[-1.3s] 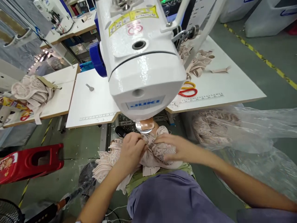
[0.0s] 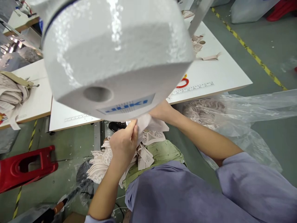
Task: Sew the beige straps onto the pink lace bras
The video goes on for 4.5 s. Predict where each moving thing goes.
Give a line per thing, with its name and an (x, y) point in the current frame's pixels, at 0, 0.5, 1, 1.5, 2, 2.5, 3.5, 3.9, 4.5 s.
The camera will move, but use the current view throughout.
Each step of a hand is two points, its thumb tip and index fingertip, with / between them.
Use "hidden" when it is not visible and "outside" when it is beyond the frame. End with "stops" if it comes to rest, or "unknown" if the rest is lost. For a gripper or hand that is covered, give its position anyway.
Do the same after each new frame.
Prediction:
pink lace bra: (148, 134) (148, 133) (143, 135) (144, 137) (143, 137) (151, 146) (156, 135) (171, 151) (162, 157)
beige strap: hidden hidden hidden hidden hidden hidden hidden (166, 63) (176, 68)
left hand: (135, 127)/(134, 121) (132, 128)/(132, 121) (131, 129)/(133, 126) (133, 129)/(137, 126) (130, 129)/(133, 125) (144, 150)/(147, 152) (133, 133)/(123, 122) (166, 147)/(156, 153) (151, 148)/(145, 150)
right hand: (135, 106)/(138, 104) (136, 104)/(134, 102) (138, 111)/(145, 112) (139, 108)/(145, 110) (141, 108)/(139, 104) (157, 169)/(156, 175) (177, 143)/(180, 143) (162, 63)/(163, 67) (177, 62)/(175, 67)

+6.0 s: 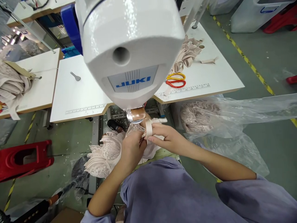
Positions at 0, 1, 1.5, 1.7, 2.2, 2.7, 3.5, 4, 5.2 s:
pink lace bra: (145, 139) (146, 132) (147, 131) (147, 131) (148, 130) (148, 129) (148, 125) (149, 124) (150, 121)
beige strap: (149, 128) (143, 115) (144, 116) (145, 115) (146, 114) (145, 113) hidden hidden hidden
left hand: (145, 138)/(144, 141) (135, 122)/(140, 116) (137, 122)/(142, 116) (137, 118)/(142, 114) (137, 116)/(141, 113) (137, 115)/(141, 113) (134, 122)/(136, 116) (138, 125)/(139, 116) (144, 123)/(141, 110)
right hand: (149, 138)/(147, 142) (141, 99)/(144, 100) unknown

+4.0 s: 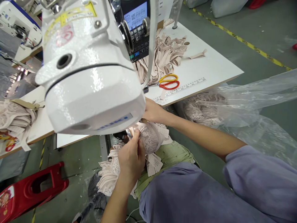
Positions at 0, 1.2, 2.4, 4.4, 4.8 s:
pink lace bra: (150, 139) (151, 134) (144, 140) (144, 153) (142, 160)
beige strap: hidden hidden (139, 127) (113, 159) (135, 149)
left hand: (139, 141)/(139, 131) (146, 137)/(140, 125) (122, 135)/(129, 133) (84, 153)/(91, 159) (129, 150)/(128, 158)
right hand: (133, 113)/(136, 112) (136, 110)/(136, 111) (143, 128)/(144, 122) unknown

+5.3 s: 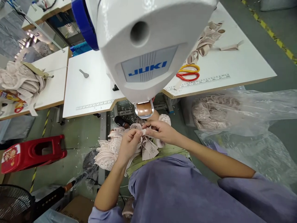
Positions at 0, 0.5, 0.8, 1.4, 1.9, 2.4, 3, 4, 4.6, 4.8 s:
pink lace bra: (148, 139) (146, 135) (140, 133) (144, 130) (144, 131) (146, 131) (148, 130) (149, 127) stops
beige strap: (143, 132) (134, 121) (138, 122) (147, 127) (152, 120) (153, 119) (153, 120) (154, 115) (157, 123) (158, 123)
left hand: (139, 130)/(139, 138) (146, 136)/(144, 135) (143, 137)/(151, 130) (151, 138)/(150, 148) (147, 129)/(151, 132) (153, 133)/(153, 129) (154, 132)/(154, 135) (155, 129)/(155, 130) (155, 127)/(152, 127) (156, 125)/(152, 125)
right hand: (142, 130)/(141, 128) (148, 124)/(151, 123) (144, 127)/(149, 126) (153, 140)/(154, 138) (158, 134)/(153, 133) (155, 131)/(154, 133) (157, 132)/(158, 134) (158, 129)/(158, 126) (156, 126)/(156, 130) (155, 126)/(155, 129)

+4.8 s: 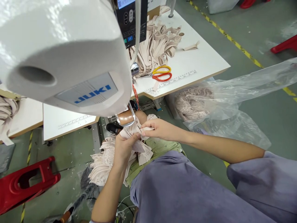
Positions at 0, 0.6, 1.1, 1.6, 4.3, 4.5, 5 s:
pink lace bra: (137, 134) (128, 140) (130, 131) (134, 127) (135, 126) (135, 128) (134, 130)
beige strap: (144, 129) (144, 138) hidden hidden hidden hidden (136, 107)
left hand: (142, 133)/(139, 133) (103, 164)/(104, 130) (128, 136)/(128, 122) (129, 133)/(127, 117) (130, 131)/(124, 115) (128, 132)/(120, 117) (149, 141)/(133, 128)
right hand: (141, 134)/(143, 136) (131, 131)/(130, 130) (130, 118)/(135, 121) (130, 115)/(129, 117) (124, 99)/(120, 89) (127, 100)/(125, 89) (137, 126)/(135, 120)

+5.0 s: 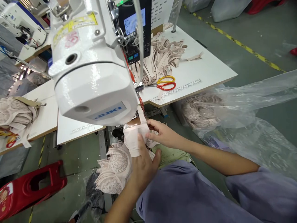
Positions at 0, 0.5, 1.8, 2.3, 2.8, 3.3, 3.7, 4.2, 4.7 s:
pink lace bra: (140, 138) (148, 140) (158, 142) stops
beige strap: (142, 116) (150, 123) hidden hidden hidden hidden hidden hidden hidden
thread snips on a red ribbon: hidden hidden (159, 137) (159, 137) (159, 137) (150, 121) (147, 116) (145, 113) (147, 123)
left hand: (155, 149)/(139, 136) (172, 161)/(154, 140) unknown
right hand: (143, 134)/(141, 128) (158, 133)/(154, 134) unknown

